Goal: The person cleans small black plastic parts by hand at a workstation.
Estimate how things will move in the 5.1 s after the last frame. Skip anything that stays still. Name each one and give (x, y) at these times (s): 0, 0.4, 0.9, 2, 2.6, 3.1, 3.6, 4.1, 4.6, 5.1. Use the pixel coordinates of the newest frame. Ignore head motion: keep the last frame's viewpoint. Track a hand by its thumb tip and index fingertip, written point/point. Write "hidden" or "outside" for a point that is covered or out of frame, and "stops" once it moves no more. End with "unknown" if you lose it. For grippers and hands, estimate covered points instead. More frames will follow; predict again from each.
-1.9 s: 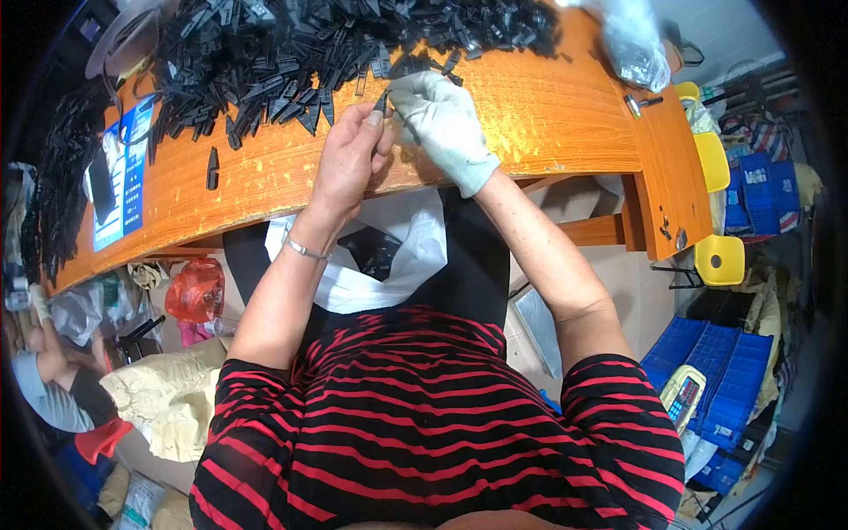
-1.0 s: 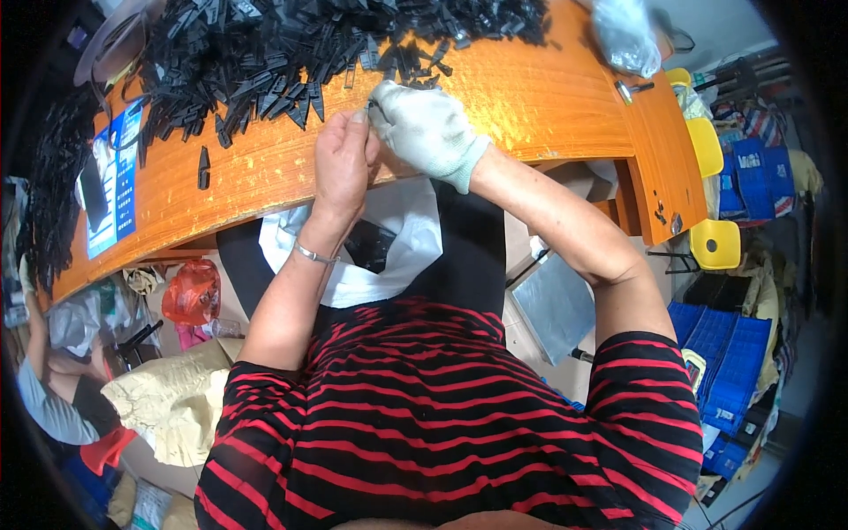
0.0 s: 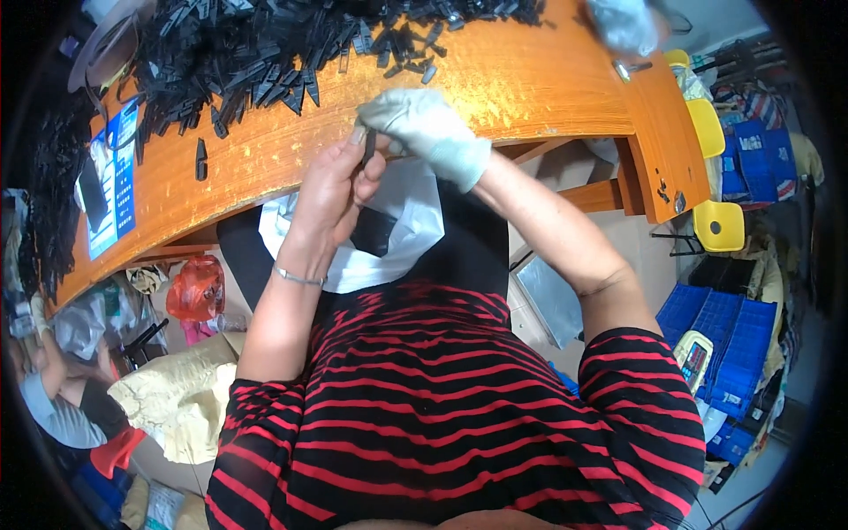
black tapered plastic part: hidden hidden hidden (353, 111) (355, 104) (356, 103) (356, 113) (357, 124) (365, 166) hidden
left hand: (358, 131)/(383, 147) (333, 165)/(336, 148) (334, 62)/(345, 52) (348, 95)/(365, 97) (354, 94)/(365, 94) (354, 103)/(362, 103) (351, 98)/(363, 118) (347, 114)/(364, 129) (361, 180)/(359, 178) (345, 61)/(338, 52)
right hand: (367, 114)/(360, 123) (405, 76)/(401, 70) (393, 78)/(389, 70) (369, 81)/(363, 73) (371, 81)/(369, 72) (368, 98)/(372, 86) (360, 113)/(381, 112) (376, 100)/(368, 98) (422, 82)/(418, 74) (432, 84)/(435, 76)

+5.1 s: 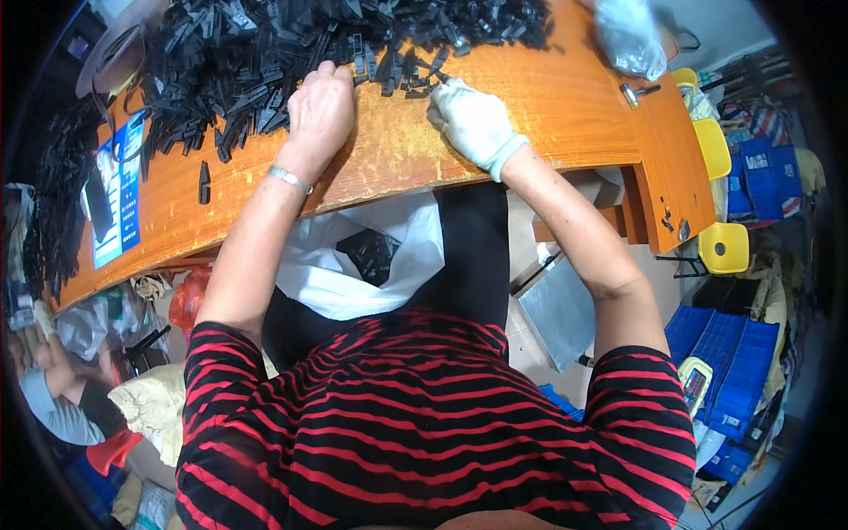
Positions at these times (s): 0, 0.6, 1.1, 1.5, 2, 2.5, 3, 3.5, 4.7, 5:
black tapered plastic part: hidden (344, 128) (348, 142) (353, 141) (363, 149) (372, 159) hidden hidden hidden hidden
black tapered plastic part: hidden (341, 87) (341, 87) (341, 87) (341, 87) (341, 87) (341, 87) hidden (359, 110) (361, 111)
left hand: (350, 88)/(343, 79) (332, 106)/(353, 112) (341, 125)/(356, 140) (346, 131)/(358, 143) (360, 129)/(371, 148) (359, 145)/(374, 155) (348, 174)/(337, 163) (350, 82)/(333, 75) (357, 116)/(368, 116) (361, 120)/(369, 117)
right hand: (437, 115)/(440, 106) (399, 113)/(383, 105) (362, 114)/(363, 102) (361, 136)/(369, 126) (371, 142)/(382, 138) (379, 139)/(377, 154) (417, 92)/(423, 88) (412, 105)/(418, 98) (376, 107)/(375, 90) (374, 115)/(375, 93)

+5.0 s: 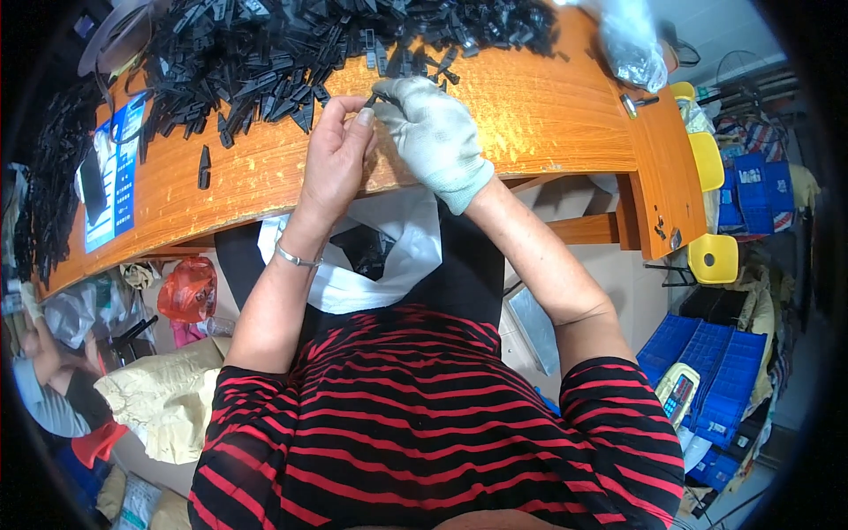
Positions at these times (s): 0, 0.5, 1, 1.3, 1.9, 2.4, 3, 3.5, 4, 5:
black tapered plastic part: (370, 103) (374, 129) (367, 146) (355, 173) hidden hidden hidden hidden hidden hidden
left hand: (370, 112)/(377, 110) (366, 118)/(376, 129) (355, 137)/(367, 144) (351, 151)/(364, 155) (393, 59)/(377, 52) (392, 64)/(378, 60) (390, 109)/(390, 101) (369, 100)/(386, 96) (379, 103)/(393, 112) (386, 122)/(392, 139)
right hand: (383, 108)/(385, 87) (380, 130)/(391, 129) (393, 125)/(381, 126) (363, 145)/(362, 149) (430, 85)/(446, 85) (452, 85)/(459, 84) (403, 96)/(404, 88) (402, 100)/(401, 92) (403, 94)/(405, 87) (395, 131)/(406, 128)

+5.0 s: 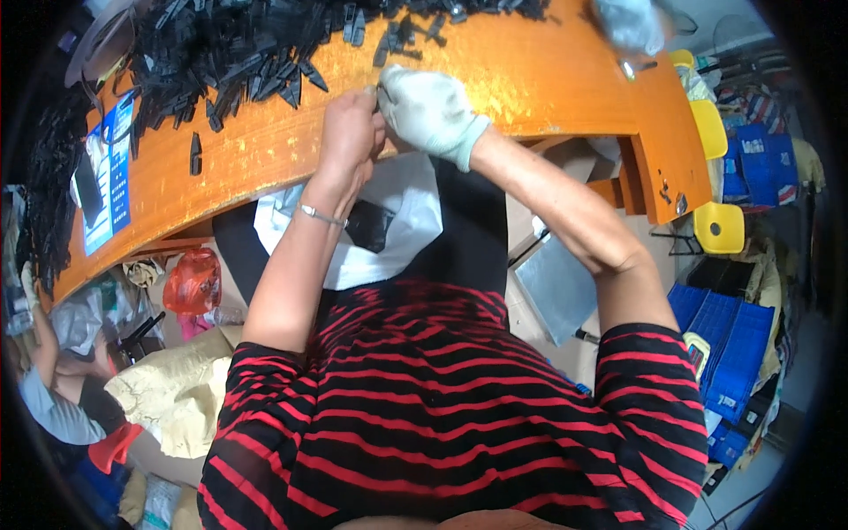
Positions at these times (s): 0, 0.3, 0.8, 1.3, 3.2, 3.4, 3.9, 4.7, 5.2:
black tapered plastic part: hidden hidden hidden hidden (370, 77) (368, 74) (368, 78) (367, 104) (375, 167)
left hand: (372, 89)/(379, 105) (372, 89)/(374, 114) (366, 113)/(381, 128) (351, 159)/(344, 154) (365, 62)/(379, 72) (368, 61)/(380, 70) (361, 69)/(366, 91) (363, 99)/(379, 113) (349, 154)/(349, 152)
right hand: (383, 97)/(393, 93) (380, 110)/(392, 102) (406, 82)/(398, 103) (421, 62)/(419, 59) (383, 51)/(385, 42) (385, 52)/(386, 40) (376, 75)/(385, 69) (390, 85)/(386, 83) (395, 102)/(389, 89)

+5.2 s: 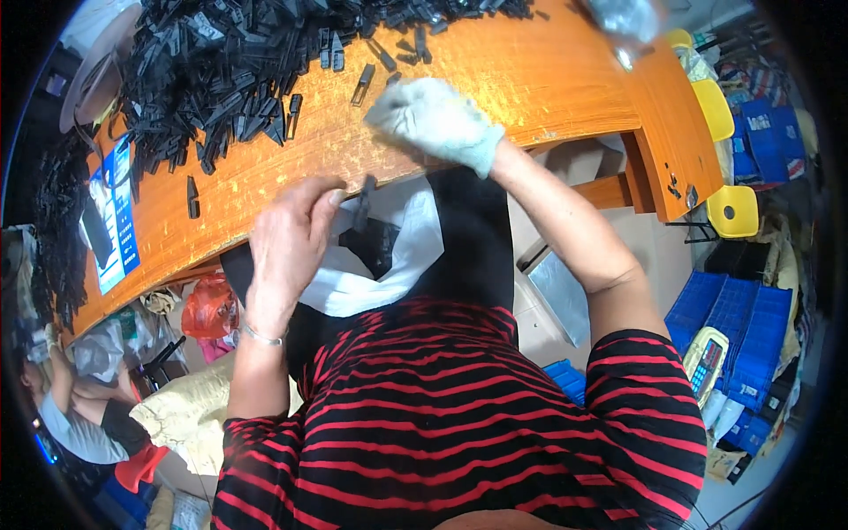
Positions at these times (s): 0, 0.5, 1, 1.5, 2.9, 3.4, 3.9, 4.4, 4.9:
black tapered plastic part: (362, 85) (358, 94) (354, 104) (367, 109) (356, 125) (349, 130) (346, 137) (351, 141) (344, 194)
left hand: (335, 193)/(336, 189) (351, 89)/(361, 79) (360, 108)/(357, 99) (355, 108)/(365, 93) (351, 118)/(363, 127) (347, 106)/(356, 126) (340, 141)/(357, 153) (340, 142)/(360, 151) (332, 188)/(354, 189)
right hand: (378, 131)/(371, 118) (392, 89)/(387, 80) (388, 86)/(381, 83) (381, 88)/(378, 76) (364, 126)/(371, 118) (355, 118)/(361, 112) (378, 94)/(363, 114) (369, 117)/(355, 125) (343, 169)/(343, 171)

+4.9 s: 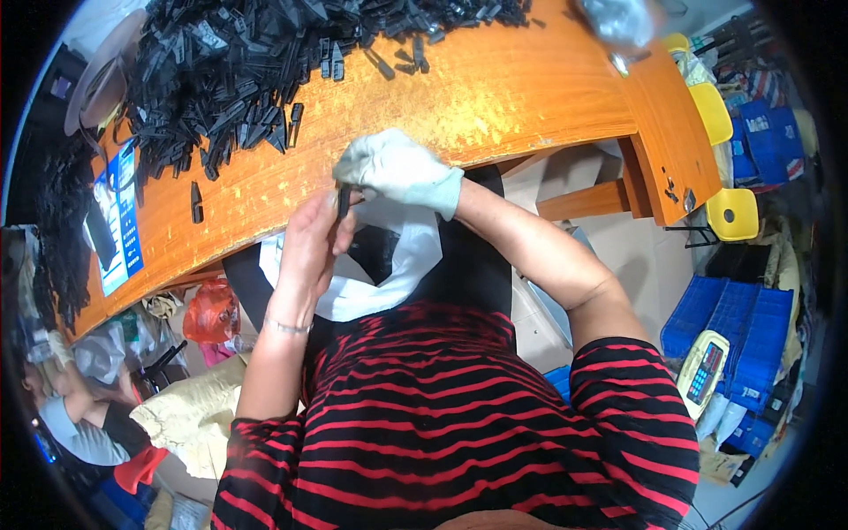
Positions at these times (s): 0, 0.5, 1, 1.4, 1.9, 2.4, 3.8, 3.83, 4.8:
black tapered plastic part: (379, 64) (372, 61) (373, 75) (355, 94) (361, 101) (363, 102) (352, 148) (353, 149) (342, 148)
small black plastic clip: hidden hidden hidden (392, 86) (369, 91) hidden (371, 135) (371, 134) hidden
left hand: (332, 194)/(353, 196) (374, 65)/(355, 52) (372, 87)/(358, 79) (364, 97)/(356, 92) (363, 101)/(374, 92) (361, 103)/(375, 95) (346, 134)/(363, 141) (345, 132)/(362, 138) (333, 133)/(350, 128)
right hand: (343, 176)/(343, 178) (397, 63)/(402, 63) (414, 90)/(415, 87) (399, 94)/(395, 104) (377, 88)/(369, 79) (376, 94)/(376, 81) (379, 117)/(361, 113) (377, 115)/(360, 110) (364, 119)/(363, 107)

